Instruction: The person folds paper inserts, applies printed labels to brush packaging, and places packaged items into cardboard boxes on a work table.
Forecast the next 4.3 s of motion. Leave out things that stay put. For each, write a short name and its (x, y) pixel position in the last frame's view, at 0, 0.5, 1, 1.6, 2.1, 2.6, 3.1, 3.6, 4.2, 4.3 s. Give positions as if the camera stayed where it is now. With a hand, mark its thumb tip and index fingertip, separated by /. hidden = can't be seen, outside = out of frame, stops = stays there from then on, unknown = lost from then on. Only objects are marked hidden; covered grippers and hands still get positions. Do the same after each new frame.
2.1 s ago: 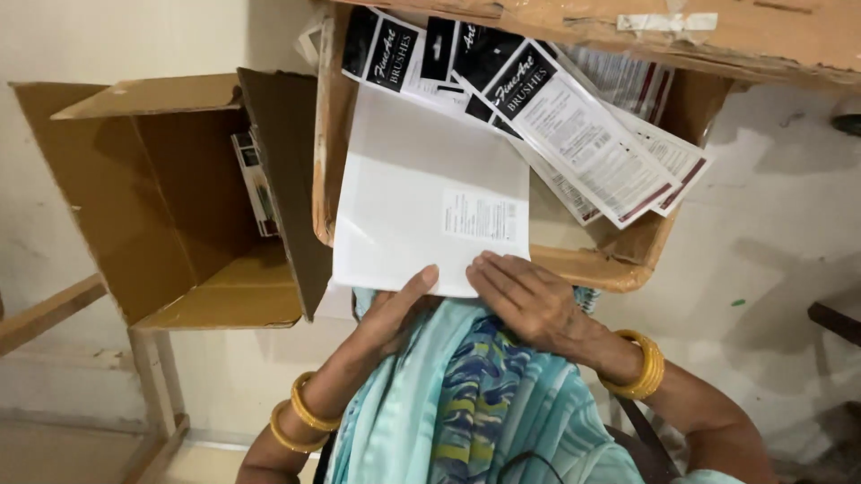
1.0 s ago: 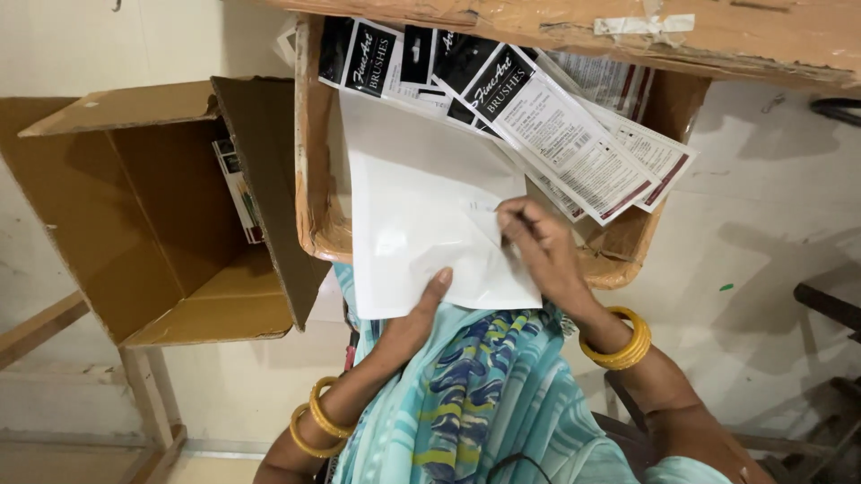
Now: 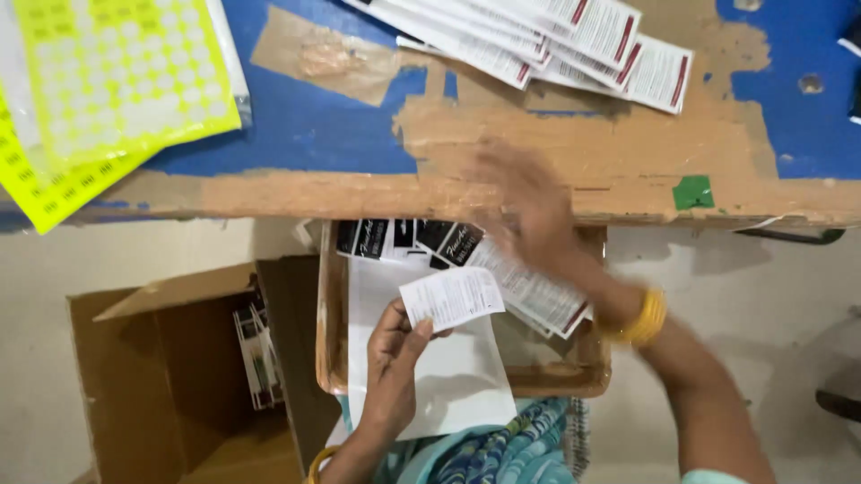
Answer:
small printed white label: (452, 297) (426, 295) (431, 292) (416, 274) (442, 236) (480, 195) (465, 154) stops
black and white brush sleeve: hidden outside outside (498, 16) (462, 147) (450, 159) stops
left hand: (426, 319)/(434, 297) (401, 313)/(410, 295) (405, 309)/(411, 289) (390, 296)/(393, 275) (415, 257)/(415, 236) (444, 218)/(448, 189) (425, 161)/(378, 110) (422, 156)/(376, 110) stops
right hand: (467, 209)/(472, 170) (511, 51)/(512, 28) outside (499, 48)/(490, 23) (513, 196)/(516, 119) (521, 199)/(531, 194) (500, 154)/(512, 156) (493, 157)/(504, 158) stops

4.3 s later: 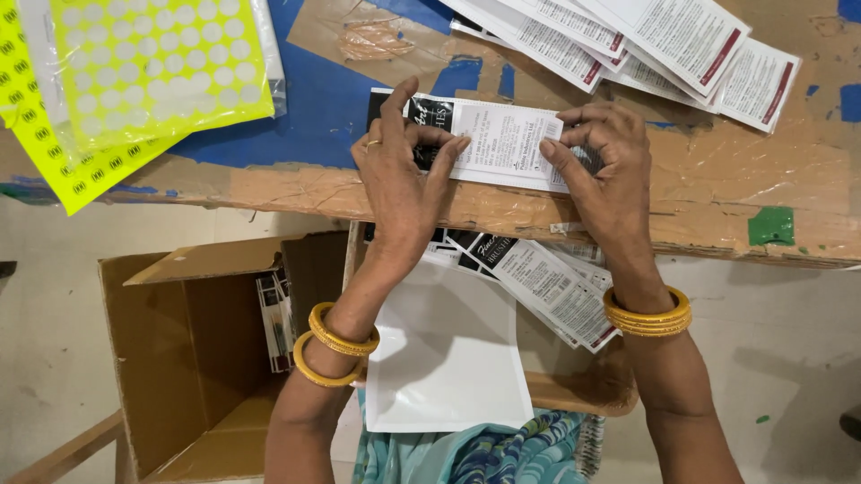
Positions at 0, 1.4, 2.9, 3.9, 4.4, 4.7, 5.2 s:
small printed white label: (506, 141) (505, 269) (465, 337) stops
black and white brush sleeve: (488, 141) (505, 260) (514, 299) (456, 342) stops
clear plastic bag of sticker sheets: (155, 40) (155, 40) (155, 40) outside outside outside outside
left hand: (466, 139)/(411, 79) (395, 401)/(426, 373) (339, 200)/(327, 199) (218, 22)/(210, 25) (221, 24)/(218, 29) (223, 34)/(223, 38) (222, 108)/(160, 53)
right hand: (543, 148)/(556, 148) (594, 325)/(571, 274) (553, 306)/(545, 282) (312, 137)/(265, 109) (285, 63)/(263, 42) (262, 109)/(255, 80) (262, 106)/(234, 79)

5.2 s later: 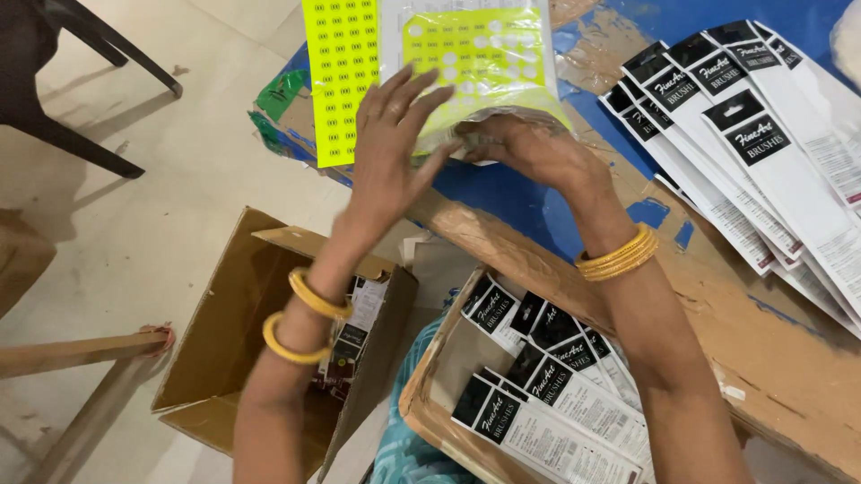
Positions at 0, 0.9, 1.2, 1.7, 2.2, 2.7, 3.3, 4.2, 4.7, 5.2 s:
left hand: (456, 149)/(453, 98) (443, 163)/(367, 94) (442, 163)/(364, 92) (438, 159)/(360, 89) (443, 160)/(362, 91) (440, 161)/(365, 91) (440, 164)/(368, 89) (438, 164)/(364, 89) (455, 128)/(453, 119) (468, 133)/(463, 112)
right hand: (473, 159)/(462, 130) (466, 165)/(460, 131) (465, 166)/(457, 129) (459, 157)/(463, 129) (460, 157)/(461, 129) (460, 159)/(456, 126) (460, 161)/(461, 129) (469, 160)/(467, 151) (470, 134)/(459, 116) (469, 164)/(486, 160)

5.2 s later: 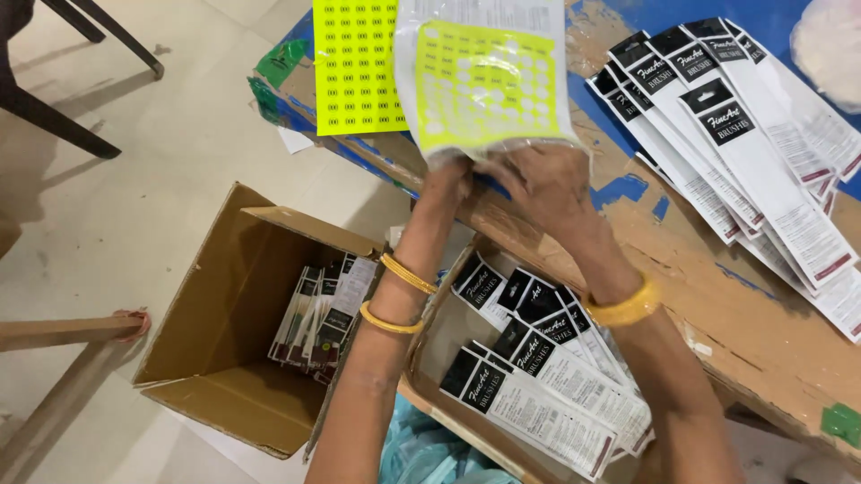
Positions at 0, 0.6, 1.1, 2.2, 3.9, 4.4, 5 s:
clear plastic bag of sticker sheets: (484, 67) (493, 95) (501, 76) (500, 177) (557, 131) (513, 188) (513, 188)
sheet of printed labels: hidden (485, 193) (478, 155) (501, 382) (562, 424) (562, 424) (552, 406)
black and white brush sleeve: (768, 183) (768, 183) (768, 183) hidden (737, 200) (689, 270) (674, 282)
left hand: (473, 137)/(469, 118) (488, 134)/(497, 114) (505, 169)/(503, 145) (447, 286)/(459, 274) (500, 229)/(538, 198) (525, 320)/(536, 302) (517, 348)/(511, 331)
right hand: (485, 157)/(500, 155) (488, 206)/(480, 188) (519, 173)/(517, 159) outside (723, 181)/(760, 164) (659, 299)/(676, 252) (543, 387)/(546, 361)

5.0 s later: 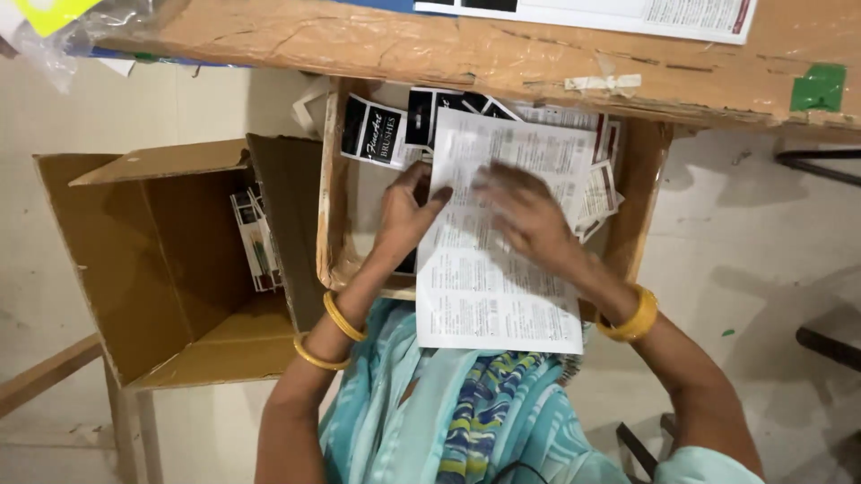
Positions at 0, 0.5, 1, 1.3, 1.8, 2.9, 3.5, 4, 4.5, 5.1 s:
sheet of printed labels: (503, 235) (499, 239) (501, 254) (502, 256) (488, 246) (504, 242) stops
small printed white label: (478, 138) (465, 142) (463, 164) (469, 179) (604, 159) (715, 3) outside outside outside outside
small printed white label: (554, 152) (556, 155) (555, 161) (553, 160) (534, 151) hidden hidden hidden hidden hidden
left hand: (447, 194)/(434, 178) (453, 189)/(453, 166) (449, 205)/(460, 191) (460, 207)/(462, 195) (425, 190)/(398, 153) (579, 59)/(598, 14) outside outside outside outside
right hand: (484, 224)/(472, 197) (457, 191)/(464, 139) (469, 198)/(466, 182) (482, 191)/(479, 183) (608, 184)/(606, 186) (721, 40)/(743, 35) outside outside outside outside/(654, 4)

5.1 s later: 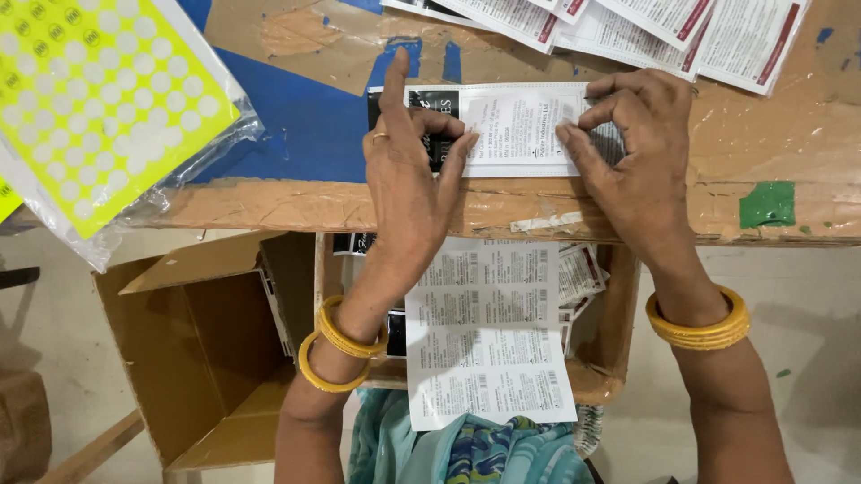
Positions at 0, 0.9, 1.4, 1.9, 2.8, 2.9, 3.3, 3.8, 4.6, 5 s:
sheet of printed labels: (486, 325) (486, 325) (484, 298) (463, 321) (454, 338) (428, 334) (441, 336) (474, 329) stops
black and white brush sleeve: (514, 130) (534, 162) (446, 293) stops
small printed white label: (522, 128) (525, 185) (446, 353) stops
small printed white label: hidden hidden hidden (507, 250) (503, 274) (493, 268) (494, 274) (605, 406) (624, 325) (605, 323)
left hand: (471, 136)/(395, 61) (432, 257)/(422, 247) (478, 229)/(477, 206) (498, 242)/(501, 230) (483, 262)/(487, 249) (484, 252)/(490, 238) (498, 233)/(496, 222) (562, 226)/(619, 221) (493, 27)/outside (466, 27)/outside
right hand: (564, 129)/(590, 141) (544, 272)/(590, 152) (541, 260)/(562, 221) (514, 260)/(523, 241) (495, 277)/(506, 267) (488, 272)/(495, 262) (487, 286)/(487, 289) (685, 403)/(681, 407) (680, 321)/(693, 324) (667, 326)/(687, 331)

